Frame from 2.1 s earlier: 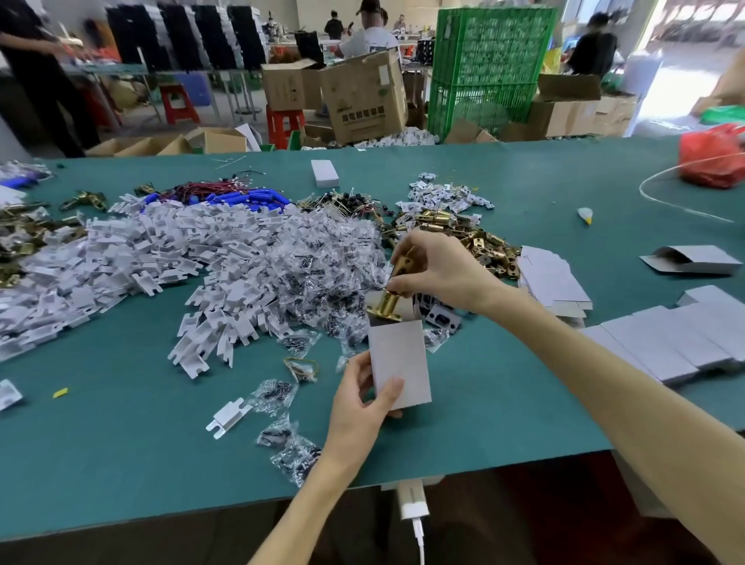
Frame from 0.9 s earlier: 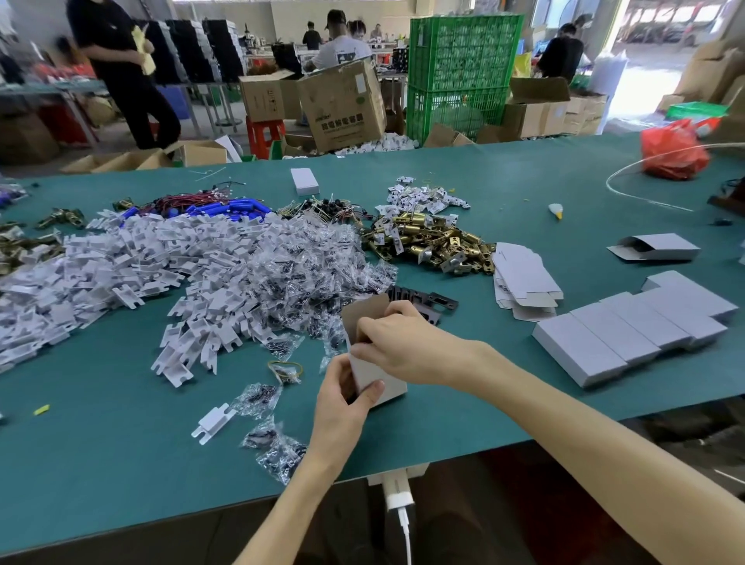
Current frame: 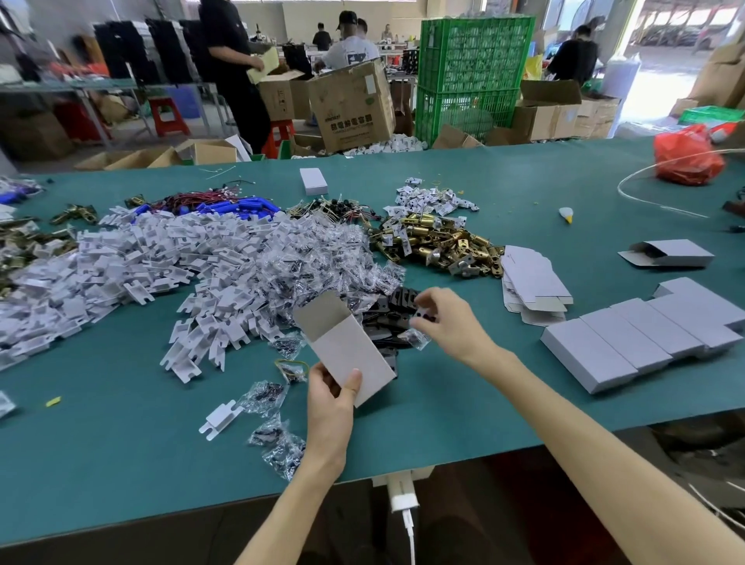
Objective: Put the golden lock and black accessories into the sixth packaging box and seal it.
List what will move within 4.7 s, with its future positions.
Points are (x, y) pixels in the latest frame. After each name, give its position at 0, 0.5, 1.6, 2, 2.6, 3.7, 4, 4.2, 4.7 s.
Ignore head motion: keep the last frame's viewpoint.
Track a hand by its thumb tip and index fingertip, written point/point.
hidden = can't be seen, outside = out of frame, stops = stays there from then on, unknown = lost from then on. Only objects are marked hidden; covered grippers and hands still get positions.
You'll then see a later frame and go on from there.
white packaging box: (350, 355) (364, 356) hidden hidden (371, 358) (375, 360) (369, 357) (370, 357) (376, 359)
white plastic insert: hidden hidden (218, 347) (237, 346) (317, 292) hidden hidden hidden hidden
small clear bag of screws: (414, 338) (414, 338) (414, 338) (414, 338) (414, 338) (414, 338) (414, 338) (417, 336) (405, 290)
right hand: (412, 321)/(418, 305) (388, 325)/(392, 312) (247, 343)/(223, 329) (245, 345)/(245, 329) (313, 281)/(317, 275) (387, 305)/(389, 304) (412, 328)/(418, 317) (413, 345)/(421, 331) (401, 287)/(409, 289)

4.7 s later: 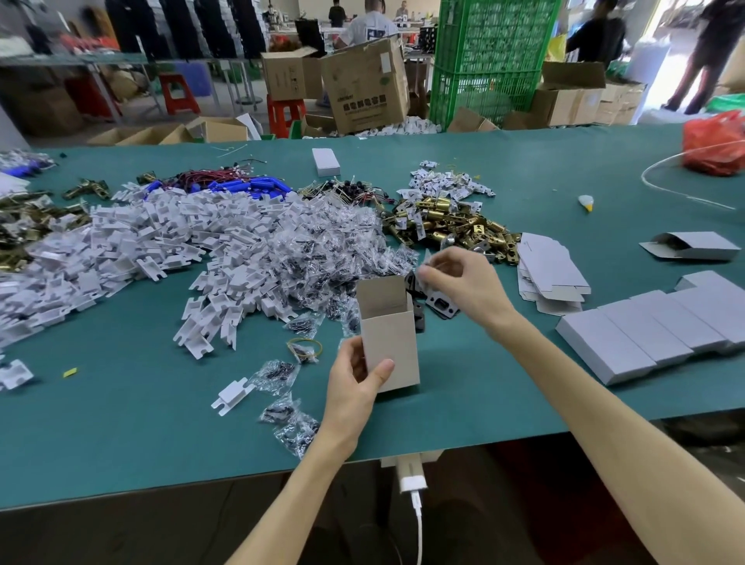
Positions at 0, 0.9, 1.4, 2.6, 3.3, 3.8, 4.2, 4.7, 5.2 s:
white packaging box: (389, 343) (386, 343) (386, 341) (392, 350) (389, 345) (390, 345) (390, 349) (391, 345) (389, 373)
small clear bag of screws: (420, 274) (435, 322) (435, 322) hidden (427, 321) (389, 282) hidden hidden hidden
left hand: (390, 361)/(376, 340) (385, 359)/(372, 343) (386, 358)/(373, 342) (392, 362)/(378, 344) (391, 362)/(375, 343) (390, 361)/(374, 342) (390, 359)/(377, 341) (391, 358)/(373, 329) (374, 347)/(370, 331)
right hand: (417, 271)/(425, 272) (451, 299)/(454, 301) (447, 302)/(454, 299) (373, 311)/(393, 322) (430, 330)/(439, 322) (380, 298)/(385, 287) (376, 318)/(380, 311) (396, 311)/(409, 281) (402, 343)/(398, 331)

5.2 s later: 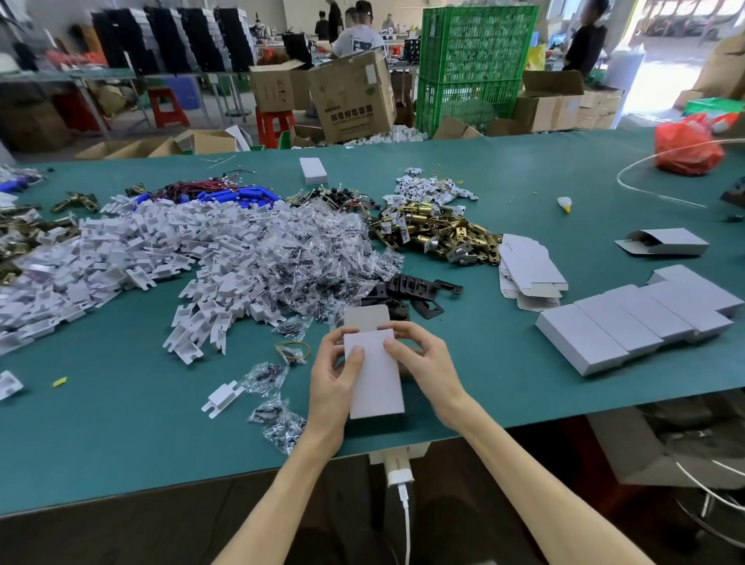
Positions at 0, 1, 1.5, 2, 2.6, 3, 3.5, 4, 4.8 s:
white packaging box: (374, 370) (386, 403) (389, 402) (394, 398) (399, 397) (402, 395) (403, 392) (417, 387) (602, 311)
left hand: (359, 346)/(355, 330) (362, 344)/(366, 355) (368, 354)/(372, 351) (370, 354)/(372, 361) (377, 355)/(383, 351) (384, 359)/(389, 349) (374, 356)/(381, 351) (386, 366)/(386, 340) (376, 367)/(390, 351)
right hand: (385, 341)/(382, 329) (383, 358)/(385, 349) (384, 358)/(385, 344) (389, 357)/(386, 345) (394, 352)/(392, 343) (397, 350)/(397, 348) (400, 345)/(398, 345) (381, 365)/(404, 329) (579, 321)/(585, 280)

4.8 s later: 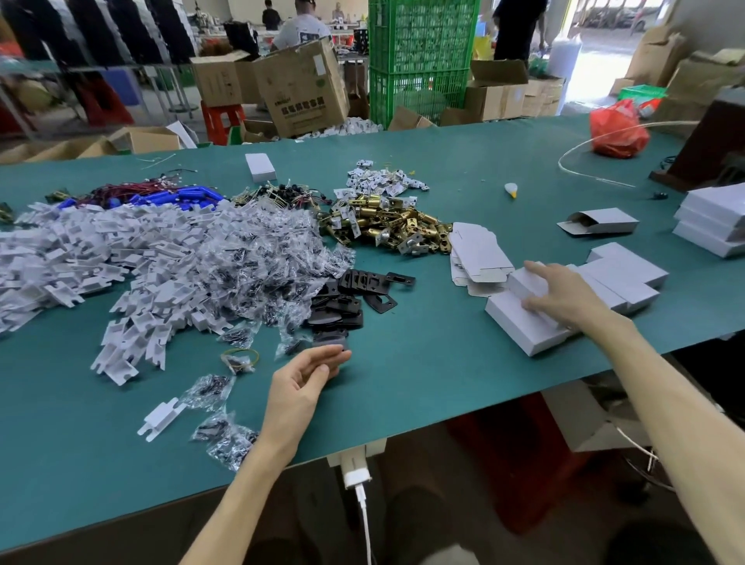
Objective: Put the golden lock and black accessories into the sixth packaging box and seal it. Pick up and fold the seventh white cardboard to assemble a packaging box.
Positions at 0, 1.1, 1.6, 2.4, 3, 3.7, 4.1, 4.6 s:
white cardboard box blank: (481, 250) (472, 245) (467, 227) (298, 345) (317, 330) (324, 334) (330, 339) (330, 348)
left hand: (328, 368)/(341, 350) (326, 371)/(343, 356) (323, 371)/(340, 356) (283, 337)/(324, 341) (320, 340)/(316, 335) (284, 326)/(327, 327) (309, 321)/(338, 326) (319, 331)/(334, 341)
right hand: (525, 303)/(528, 263) (481, 261)/(490, 272) (497, 226)/(494, 242) (359, 357)/(343, 355) (360, 357)/(359, 338) (362, 353)/(361, 332) (353, 357)/(355, 329) (354, 363)/(348, 349)

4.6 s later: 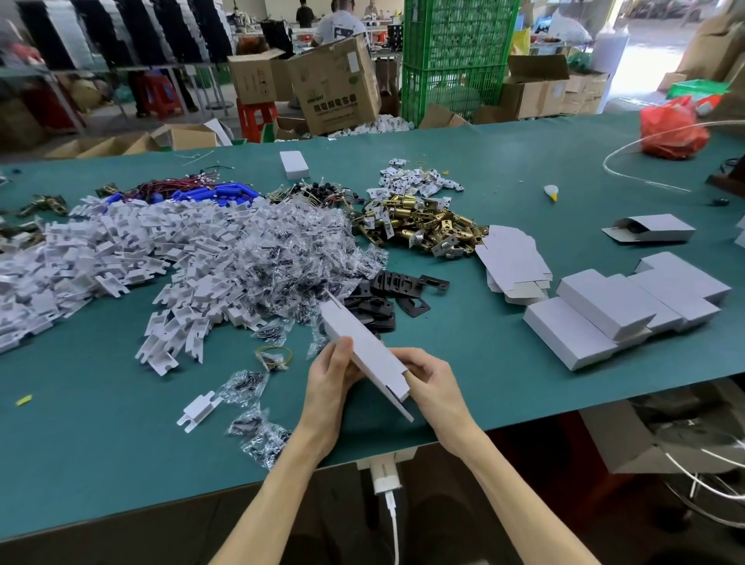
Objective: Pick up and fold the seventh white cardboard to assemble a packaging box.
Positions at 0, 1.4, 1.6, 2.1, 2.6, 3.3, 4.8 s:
white cardboard box blank: (365, 352) (392, 361) (389, 365) (381, 380) (386, 394) (390, 410) (402, 423)
left hand: (356, 334)/(367, 344) (381, 355)/(375, 352) (376, 356)/(375, 355) (363, 340)/(369, 321) (370, 349)/(372, 335) (371, 356)/(377, 350) (360, 342)/(379, 351)
right hand: (388, 367)/(381, 353) (414, 350)/(410, 340) (409, 348)/(425, 318) (396, 355)/(410, 324) (399, 353)/(403, 332) (399, 353)/(399, 356) (395, 360)/(394, 348)

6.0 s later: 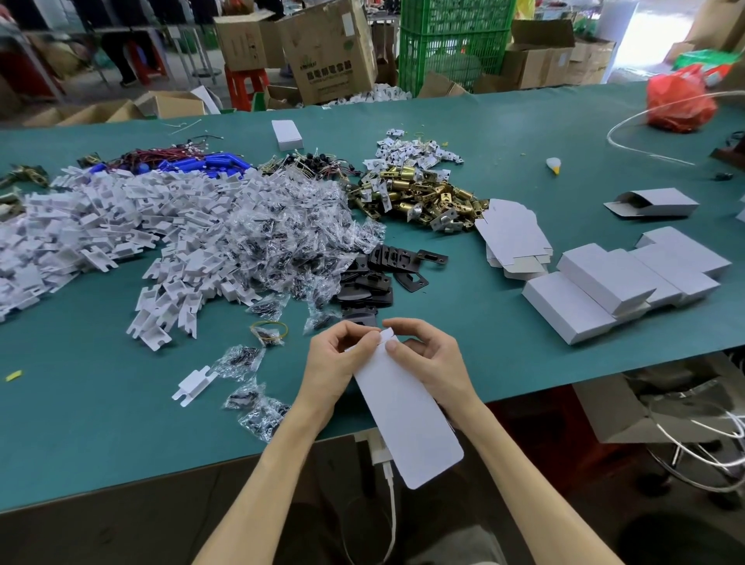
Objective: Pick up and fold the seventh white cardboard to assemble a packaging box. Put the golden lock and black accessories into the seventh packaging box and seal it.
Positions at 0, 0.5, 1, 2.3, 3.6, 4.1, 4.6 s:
white cardboard box blank: (406, 407) (408, 407) (404, 395) (375, 303) (371, 311) (370, 312) (377, 318)
golden lock latch: hidden hidden hidden hidden hidden (419, 231) (399, 240)
left hand: (378, 335)/(377, 339) (376, 334)/(376, 342) (375, 332)/(378, 331) (385, 341)/(382, 328) (363, 316)/(364, 321) (364, 316)/(365, 317) (378, 334)/(367, 319)
right hand: (389, 340)/(387, 325) (395, 340)/(387, 326) (404, 331)/(403, 328) (416, 318)/(400, 311) (404, 214)/(407, 203) (412, 252)/(426, 238) (370, 258)/(403, 242)

